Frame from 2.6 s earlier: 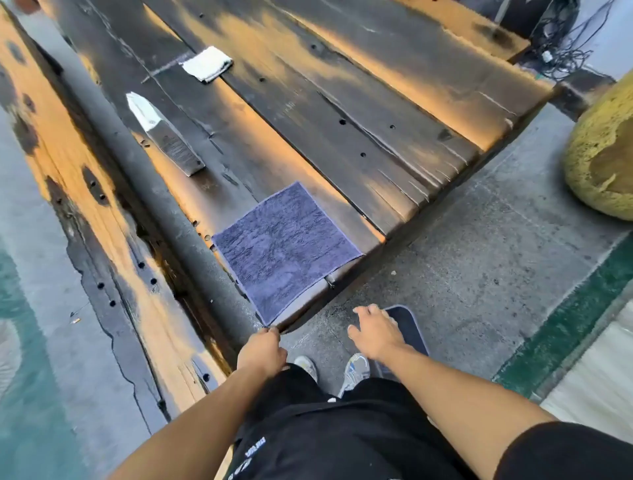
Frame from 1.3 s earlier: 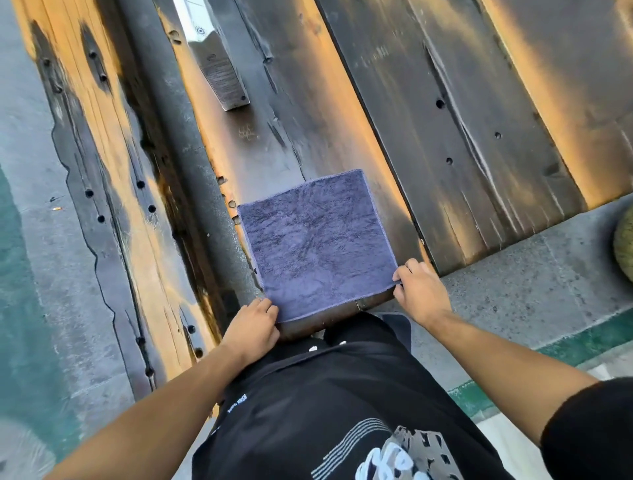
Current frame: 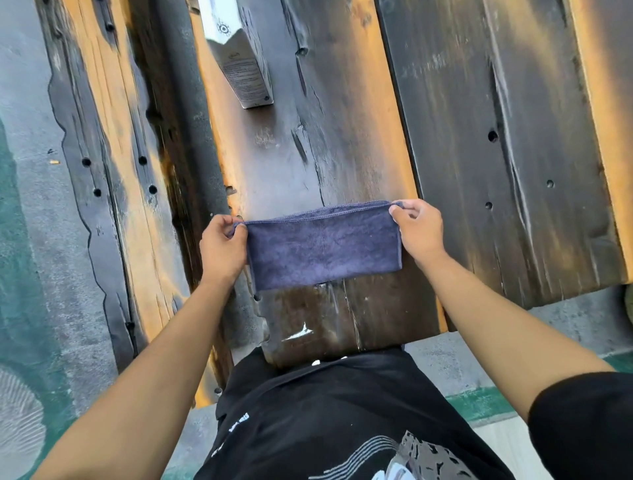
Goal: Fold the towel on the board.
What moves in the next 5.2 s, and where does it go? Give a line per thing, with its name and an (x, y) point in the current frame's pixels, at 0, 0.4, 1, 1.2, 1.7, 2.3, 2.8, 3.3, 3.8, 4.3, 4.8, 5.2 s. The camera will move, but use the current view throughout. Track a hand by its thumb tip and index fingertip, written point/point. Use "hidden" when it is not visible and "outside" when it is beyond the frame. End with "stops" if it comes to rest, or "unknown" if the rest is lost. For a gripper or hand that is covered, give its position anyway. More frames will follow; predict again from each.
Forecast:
purple towel: (322, 245) (322, 243) (320, 244) (320, 245) (357, 235) (333, 258) (290, 258) (291, 247) (286, 247) (283, 250) (281, 260) (277, 314)
left hand: (240, 223)/(242, 222) (241, 218)/(239, 219) (252, 265)/(243, 263) (253, 278)/(244, 279) (342, 244)/(347, 236) (379, 220)/(354, 197) (315, 235)/(306, 210) (274, 231)/(261, 225) (261, 231)/(254, 225) (266, 257)/(241, 257) (269, 278)/(245, 277) (259, 323)/(255, 311)
right hand: (395, 208)/(393, 206) (392, 195)/(394, 198) (395, 238)/(400, 241) (395, 250)/(397, 263) (395, 260)/(395, 262) (358, 263)/(358, 245) (311, 269)/(312, 266) (278, 283)/(274, 270) (266, 285)/(265, 270) (318, 257)/(324, 245) (312, 272)/(320, 258) (302, 314)/(305, 314)

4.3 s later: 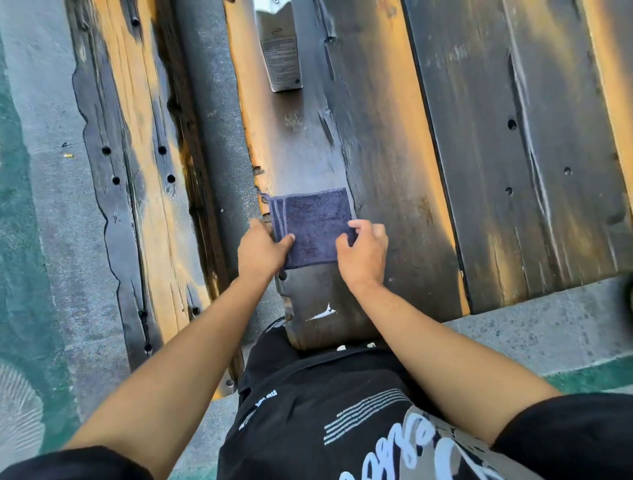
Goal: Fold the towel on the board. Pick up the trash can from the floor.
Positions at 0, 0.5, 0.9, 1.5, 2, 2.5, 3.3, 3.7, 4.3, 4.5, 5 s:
purple towel: (313, 228) (310, 236) (309, 283) (366, 370) outside outside outside (375, 461) (393, 427) (399, 427) (404, 430)
gray plastic trash can: hidden hidden hidden (391, 362) (391, 362) (391, 362) (391, 362) (391, 362) (386, 357) (385, 359) (380, 357)
left hand: (294, 237)/(269, 236) (295, 258)/(271, 257) (288, 299)/(284, 286) (340, 372)/(350, 371) outside outside (344, 477)/outside (368, 421)/(370, 410) (387, 405)/(378, 402) (388, 405)/(378, 405) (394, 390)/(383, 384)
right hand: (345, 236)/(350, 225) (338, 252)/(345, 239) (330, 292)/(333, 291) (386, 363)/(383, 367) (416, 479)/(417, 468) outside outside (382, 465)/(379, 465) (404, 432)/(399, 427) (410, 432)/(406, 428) (414, 437)/(416, 431)

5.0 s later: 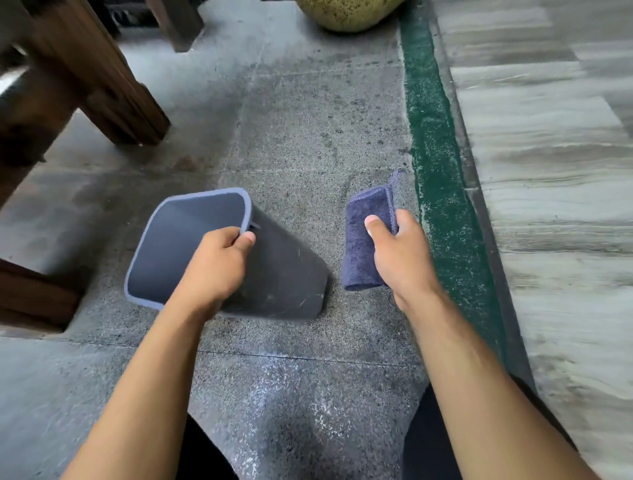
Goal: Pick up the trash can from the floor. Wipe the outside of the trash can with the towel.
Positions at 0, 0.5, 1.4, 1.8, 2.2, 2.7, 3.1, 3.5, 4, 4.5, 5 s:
purple towel: (366, 238) (294, 251) (257, 246) (281, 246) (307, 238) (320, 232) (338, 223) (360, 216) (376, 212) (406, 217) (405, 190)
gray plastic trash can: (237, 262) (272, 300) (329, 275) (344, 273) (327, 286) (327, 287) (327, 290) (324, 288) (324, 289) (327, 290) (335, 305)
left hand: (250, 230)/(244, 255) (233, 247)/(250, 248) (254, 240)/(281, 243) (265, 238)/(296, 244) (271, 251)/(285, 257) (280, 284)/(287, 275) (278, 285)/(283, 274) (273, 286)/(276, 276) (270, 290)/(273, 279) (275, 295)/(283, 270) (255, 248)/(297, 264)
right hand: (370, 213)/(376, 215) (300, 229)/(303, 233) (260, 261)/(274, 254) (286, 257)/(297, 248) (309, 245)/(318, 237) (324, 239)/(332, 233) (342, 230)/(351, 228) (363, 223)/(371, 223) (379, 219)/(388, 219) (409, 223)/(419, 223) (397, 190)/(401, 193)

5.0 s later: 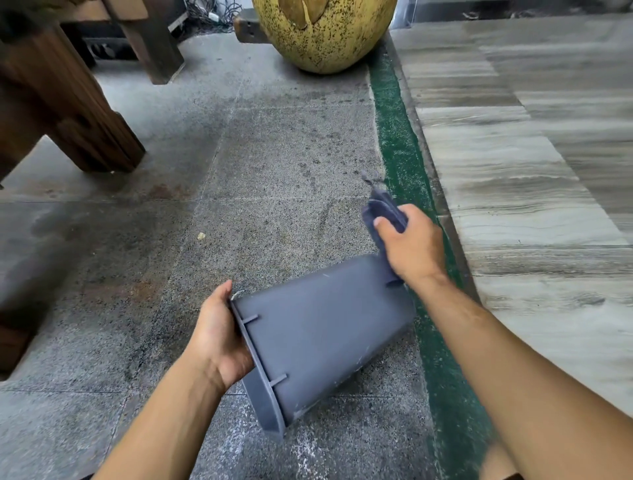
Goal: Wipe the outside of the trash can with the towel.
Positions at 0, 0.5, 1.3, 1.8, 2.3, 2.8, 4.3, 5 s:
purple towel: (384, 218) (259, 249) (269, 259) (297, 256) (329, 265) (361, 270) (269, 274) (261, 279)
gray plastic trash can: (318, 335) (287, 344) (284, 345) (282, 339) (284, 341) (287, 344) (301, 321) (300, 321)
left hand: (236, 277)/(279, 292) (224, 241)/(274, 269) (218, 264)/(257, 298) (223, 264)/(250, 292) (233, 292)/(241, 289) (238, 293)/(247, 290) (249, 268)/(292, 278) (222, 261)/(295, 283)
right hand: (376, 217)/(380, 220) (258, 254)/(267, 254) (270, 265)/(280, 263) (300, 259)/(307, 259) (332, 268)/(338, 272) (366, 274)/(370, 274) (265, 283)/(276, 285) (259, 290)/(269, 281)

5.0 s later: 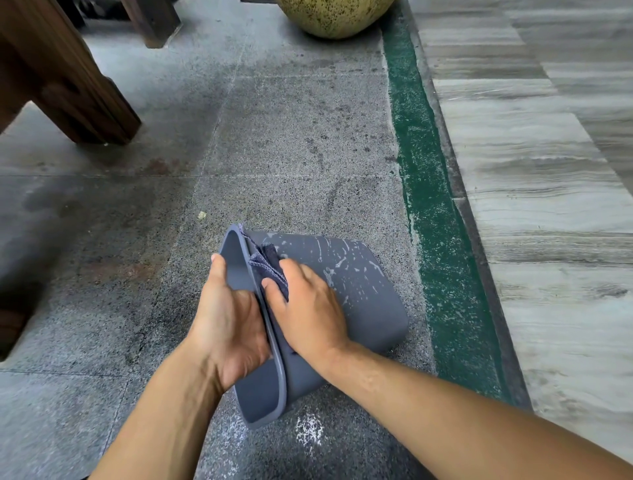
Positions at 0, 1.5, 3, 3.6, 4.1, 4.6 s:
purple towel: (268, 267) (292, 261) (352, 251) (369, 247) (404, 262) (386, 236)
gray plastic trash can: (312, 315) (298, 320) (300, 318) (302, 318) (307, 323) (322, 323)
left hand: (225, 248)/(306, 273) (223, 262)/(287, 282) (247, 338)/(258, 321) (244, 336)/(252, 304) (254, 283)/(268, 287) (240, 252)/(289, 269)
right hand: (266, 280)/(277, 269) (293, 276)/(303, 266) (353, 260)/(362, 259) (370, 256)/(379, 259) (404, 262)/(408, 265) (380, 239)/(380, 239)

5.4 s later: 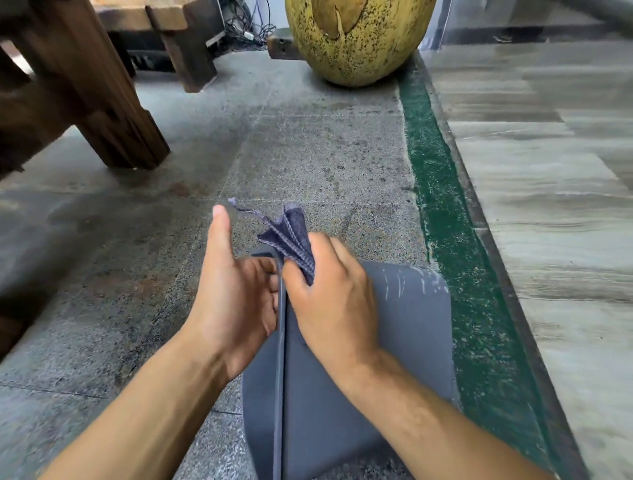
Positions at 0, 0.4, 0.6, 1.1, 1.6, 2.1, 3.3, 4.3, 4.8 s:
purple towel: (293, 240) (276, 229) (279, 243) (324, 248) (349, 252) (408, 249) (480, 233) (282, 274) (304, 272)
gray plastic trash can: (351, 361) (352, 322) (357, 333) (341, 354) (336, 360) (337, 355) (346, 370) (341, 321) (333, 328)
left hand: (230, 209)/(327, 264) (241, 227)/(303, 240) (265, 241)/(299, 261) (263, 256)/(269, 295) (269, 276)/(270, 294) (265, 284)/(257, 304) (264, 313)/(307, 295) (287, 330)/(317, 287) (278, 327)/(312, 292)
right hand: (286, 260)/(301, 255) (276, 244)/(297, 252) (283, 254)/(300, 264) (323, 260)/(339, 267) (347, 260)/(363, 266) (404, 255)/(412, 264) (476, 232)/(480, 250) (287, 289)/(299, 268) (311, 284)/(320, 264)

